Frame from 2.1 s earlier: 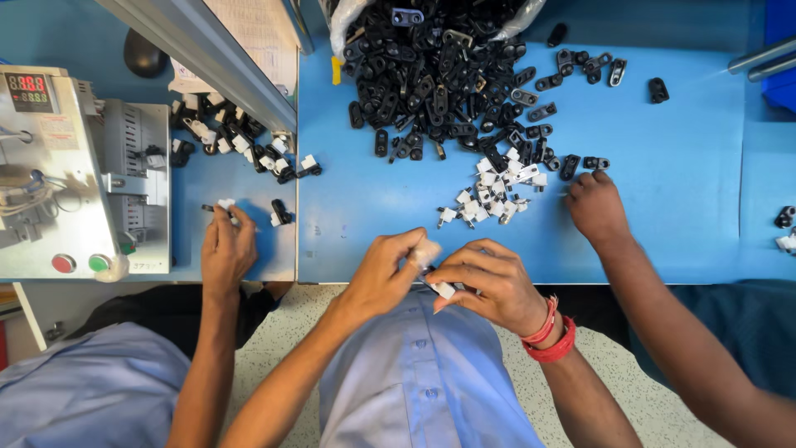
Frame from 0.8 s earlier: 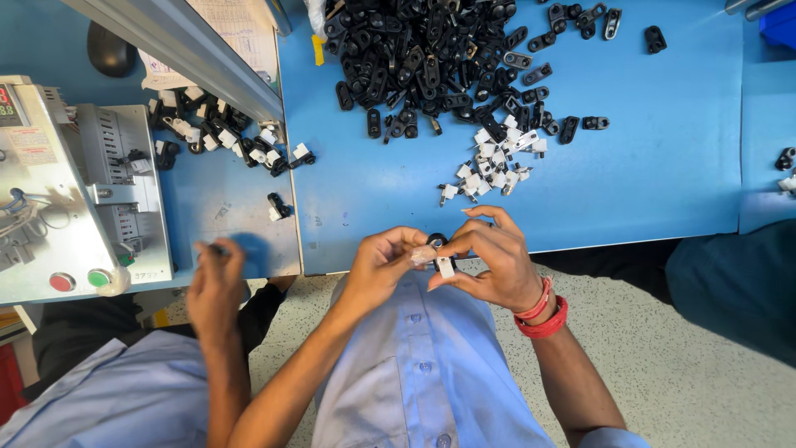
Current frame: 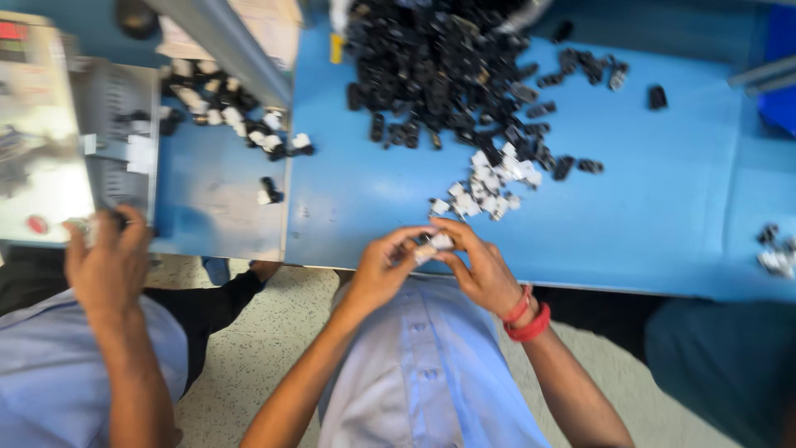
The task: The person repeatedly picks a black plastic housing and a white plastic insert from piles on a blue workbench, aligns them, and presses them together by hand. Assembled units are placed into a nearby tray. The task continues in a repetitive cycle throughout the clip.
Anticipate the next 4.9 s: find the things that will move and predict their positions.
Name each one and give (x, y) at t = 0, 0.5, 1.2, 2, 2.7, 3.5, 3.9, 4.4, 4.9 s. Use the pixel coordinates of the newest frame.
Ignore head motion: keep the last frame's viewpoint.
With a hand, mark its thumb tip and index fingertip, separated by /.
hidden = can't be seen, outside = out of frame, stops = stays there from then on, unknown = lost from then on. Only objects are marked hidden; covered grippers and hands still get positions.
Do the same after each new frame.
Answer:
black housing with white insert: (434, 241) (298, 134) hidden hidden hidden hidden hidden hidden hidden
black plastic housing: (354, 96) (354, 96) (354, 96) (434, 243) (382, 263) (451, 236) (457, 247) (435, 247) (460, 246)
white plastic insert: (439, 207) (439, 207) (432, 222) (455, 240) (404, 260) (453, 249) (463, 253) (450, 249) (466, 251)
left hand: (429, 258)/(435, 229) (301, 146)/(293, 128) (354, 129)/(346, 99) (437, 254)/(438, 226) (383, 235)/(399, 256) (440, 252)/(448, 241) (439, 262)/(444, 254) (415, 251)/(426, 245) (441, 250)/(445, 249)
right hand: (440, 258)/(438, 223) (397, 251)/(394, 227) (424, 224)/(423, 212) (470, 245)/(467, 228) (409, 260)/(405, 244) (455, 264)/(468, 240) (459, 263)/(484, 245) (438, 253)/(465, 232) (459, 257)/(483, 221)

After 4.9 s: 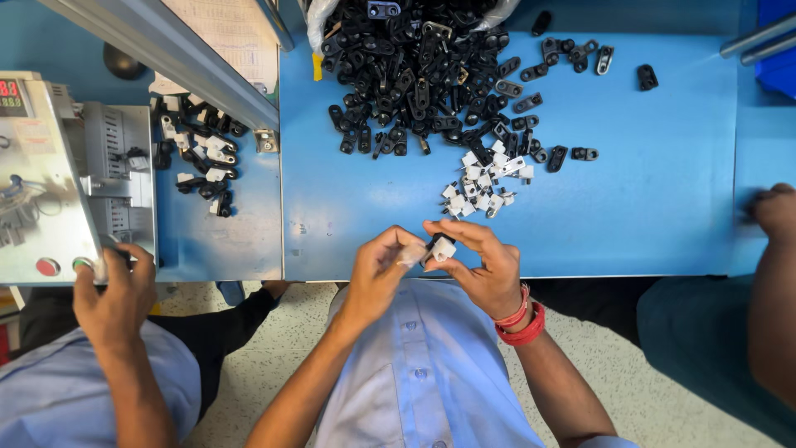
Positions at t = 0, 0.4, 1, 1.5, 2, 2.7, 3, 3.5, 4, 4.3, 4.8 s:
black plastic housing: (434, 246) (442, 245) (411, 266) (427, 264) (453, 248) (303, 215) (262, 188) stops
white plastic insert: (443, 250) (459, 248) (421, 283) (435, 281) (459, 268) (306, 202) (264, 180) stops
black plastic housing: hidden hidden hidden hidden hidden hidden hidden (339, 167) (399, 230) (420, 233) (407, 263)
white plastic insert: hidden hidden hidden hidden hidden hidden (444, 197) (410, 207) (412, 233) (430, 223) (427, 252)
left hand: (415, 252)/(419, 251) (423, 253)/(434, 248) (389, 251)/(397, 251) (402, 268)/(413, 253) (457, 268)/(456, 243) (307, 221)/(297, 196) (299, 191)/(286, 161) (352, 182)/(333, 141) (386, 224)/(394, 223) (409, 228)/(409, 213) (397, 246)/(410, 240)
right hand: (428, 258)/(445, 220) (444, 252)/(472, 235) (399, 297)/(409, 264) (408, 299)/(429, 264) (462, 285)/(479, 249) (451, 228)/(460, 204) (434, 199)/(447, 184) (408, 215)/(415, 201) (414, 239)/(413, 223) (435, 232)/(429, 212) (430, 254)/(426, 239)

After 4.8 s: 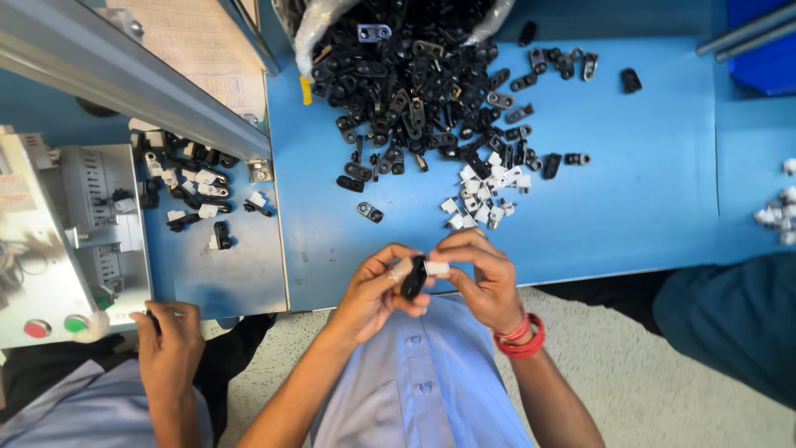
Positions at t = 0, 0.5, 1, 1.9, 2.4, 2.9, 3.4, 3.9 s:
black plastic housing: (414, 279) (426, 305) (418, 271) (385, 274) (404, 266) (394, 291) (398, 262) (409, 240)
white plastic insert: (437, 269) (428, 294) (429, 263) (402, 274) (419, 269) (401, 287) (407, 277) (419, 253)
left hand: (403, 262)/(415, 255) (407, 294)/(402, 282) (411, 284)/(400, 261) (375, 270)/(388, 268) (383, 270)/(394, 262) (383, 272)/(387, 271) (380, 263)/(392, 251) (385, 248)/(399, 231)
right hand: (440, 271)/(436, 257) (434, 291)/(423, 280) (427, 277)/(422, 246) (377, 282)/(405, 260) (398, 271)/(417, 264) (403, 300)/(396, 277) (400, 294)/(405, 269) (414, 266)/(419, 242)

